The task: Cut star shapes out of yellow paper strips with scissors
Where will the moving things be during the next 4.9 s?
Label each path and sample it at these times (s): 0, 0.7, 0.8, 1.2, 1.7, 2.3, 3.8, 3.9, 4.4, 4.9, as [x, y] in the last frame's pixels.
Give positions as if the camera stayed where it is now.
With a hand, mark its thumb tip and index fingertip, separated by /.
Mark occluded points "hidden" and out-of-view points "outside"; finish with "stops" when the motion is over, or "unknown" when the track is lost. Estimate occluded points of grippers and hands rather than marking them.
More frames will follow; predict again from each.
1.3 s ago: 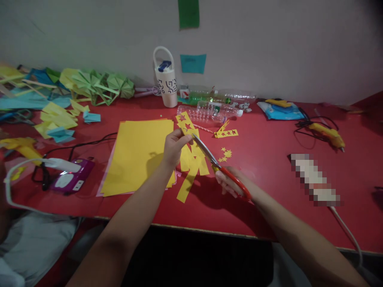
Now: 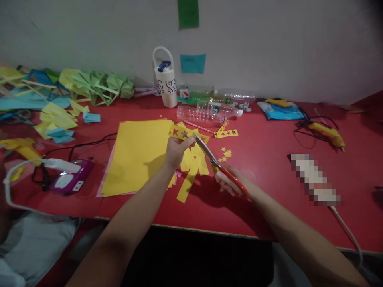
yellow paper strip with star cutouts: [188, 134] [191, 137] [191, 137] [191, 137] [188, 130] [192, 124] [196, 128] stops
left hand: [195, 137]/[192, 144] [197, 138]/[194, 146] [197, 139]/[194, 146] [196, 139]/[193, 146] [193, 135]/[192, 143] [193, 134]/[193, 140] [190, 137]/[187, 141] stops

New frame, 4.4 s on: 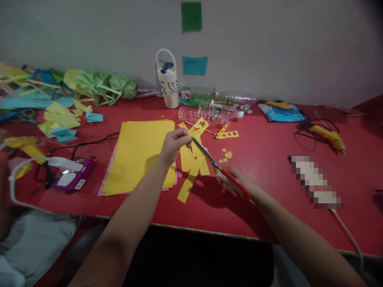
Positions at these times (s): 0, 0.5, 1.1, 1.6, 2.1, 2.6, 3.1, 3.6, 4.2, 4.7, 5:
yellow paper strip with star cutouts: [197, 130] [198, 131] [197, 130] [195, 129] [195, 129] [195, 128] [195, 128] [203, 130] [205, 137] stops
left hand: [191, 138]/[188, 142] [190, 139]/[186, 142] [191, 138]/[190, 145] [196, 139]/[192, 148] [197, 140]/[195, 148] [197, 139]/[195, 147] [196, 139]/[195, 147] [193, 135]/[193, 141] stops

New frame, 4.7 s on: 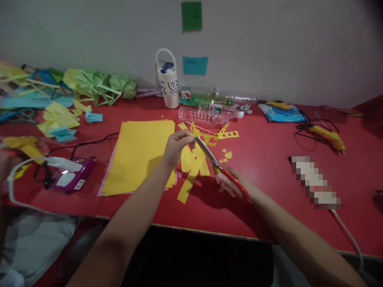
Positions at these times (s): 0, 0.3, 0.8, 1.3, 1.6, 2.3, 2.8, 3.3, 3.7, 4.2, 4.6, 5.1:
red-handled scissors: [219, 167] [220, 167] [219, 167] [220, 167] [220, 168] [219, 168] [219, 167] [219, 168] [219, 168] [219, 167] [239, 150] [251, 144]
yellow paper strip with star cutouts: [205, 139] [205, 139] [205, 142] [204, 142] [205, 142] [205, 136] [205, 135] [205, 134] [205, 134] [205, 135] [210, 161] [220, 160]
left hand: [194, 138]/[192, 143] [194, 138]/[193, 143] [192, 139]/[191, 143] [192, 139]/[191, 144] [192, 139]/[191, 144] [193, 139]/[194, 148] [195, 140]/[193, 151] [195, 141]/[194, 150] [195, 139]/[196, 148] [194, 139]/[196, 148] [204, 148]/[197, 154] [220, 155]/[219, 160]
right hand: [212, 174]/[220, 183] [213, 172]/[221, 183] [210, 174]/[221, 183] [210, 175]/[222, 183] [209, 176]/[222, 183] [210, 175]/[222, 183] [210, 176]/[221, 182] [211, 174]/[221, 184] [210, 173]/[221, 183] [209, 172]/[220, 183] [223, 156]/[232, 167] [236, 146]/[240, 161]

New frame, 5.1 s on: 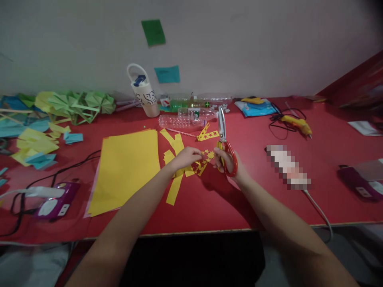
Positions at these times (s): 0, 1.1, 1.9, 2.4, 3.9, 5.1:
red-handled scissors: [224, 144] [227, 141] [221, 146] [216, 149] [213, 152] [210, 157]
yellow paper strip with star cutouts: [202, 162] [198, 129] stops
yellow paper strip with pencilled stars: hidden hidden [184, 155] [202, 161] [187, 136] [188, 141]
left hand: [202, 157]/[202, 162] [189, 141]/[194, 141] [182, 156]/[183, 152] [194, 165]/[203, 163] [190, 132]/[189, 132] [191, 136]/[190, 138]
right hand: [212, 148]/[218, 160] [216, 144]/[222, 156] [209, 150]/[217, 161] [204, 153]/[208, 162] [205, 159]/[213, 164] [204, 163]/[211, 171]

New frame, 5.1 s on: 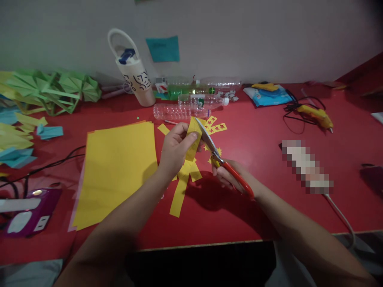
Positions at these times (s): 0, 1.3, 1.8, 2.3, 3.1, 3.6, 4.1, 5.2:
red-handled scissors: [220, 159] [220, 159] [219, 159] [220, 159] [219, 160] [225, 164] stops
yellow paper strip with pencilled stars: [193, 139] [192, 139] [191, 139] [192, 138] [189, 139] [208, 143] stops
left hand: [198, 133]/[196, 134] [197, 133]/[193, 135] [195, 133]/[193, 135] [196, 133]/[193, 135] [189, 127]/[186, 137] [197, 137]/[197, 146] stops

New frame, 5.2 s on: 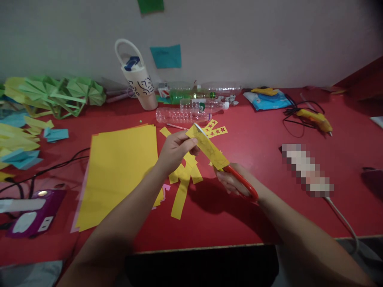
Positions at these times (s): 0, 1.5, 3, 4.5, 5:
red-handled scissors: [227, 167] [223, 161] [226, 156] [219, 163] [218, 164]
yellow paper strip with pencilled stars: [208, 147] [188, 139] [187, 129] [171, 130] [170, 131]
left hand: [197, 140]/[197, 150] [198, 134]/[197, 139] [183, 130]/[191, 123] [183, 128]/[187, 141] [184, 128]/[184, 142]
right hand: [209, 174]/[224, 180] [213, 171]/[226, 178] [215, 166]/[227, 179] [207, 177]/[221, 181] [209, 176]/[224, 182]

